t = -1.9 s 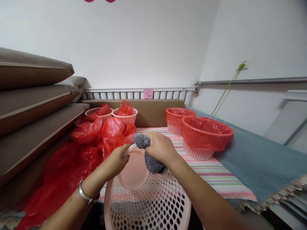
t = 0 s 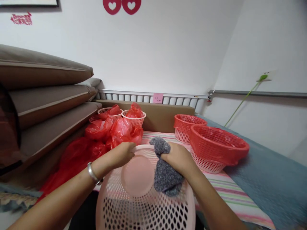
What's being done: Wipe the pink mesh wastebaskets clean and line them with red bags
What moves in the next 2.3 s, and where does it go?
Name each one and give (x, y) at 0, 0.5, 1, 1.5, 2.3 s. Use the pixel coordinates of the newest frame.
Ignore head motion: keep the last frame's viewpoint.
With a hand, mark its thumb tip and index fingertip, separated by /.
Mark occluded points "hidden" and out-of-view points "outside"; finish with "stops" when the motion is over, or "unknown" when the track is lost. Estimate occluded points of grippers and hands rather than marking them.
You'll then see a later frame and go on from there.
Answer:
grey speckled cleaning cloth: (166, 169) (164, 168) (164, 168) (167, 167) (160, 157)
right hand: (164, 155)/(164, 152) (165, 158)/(165, 156) (164, 156)/(163, 153) (166, 156)/(167, 155) (160, 150)/(159, 147)

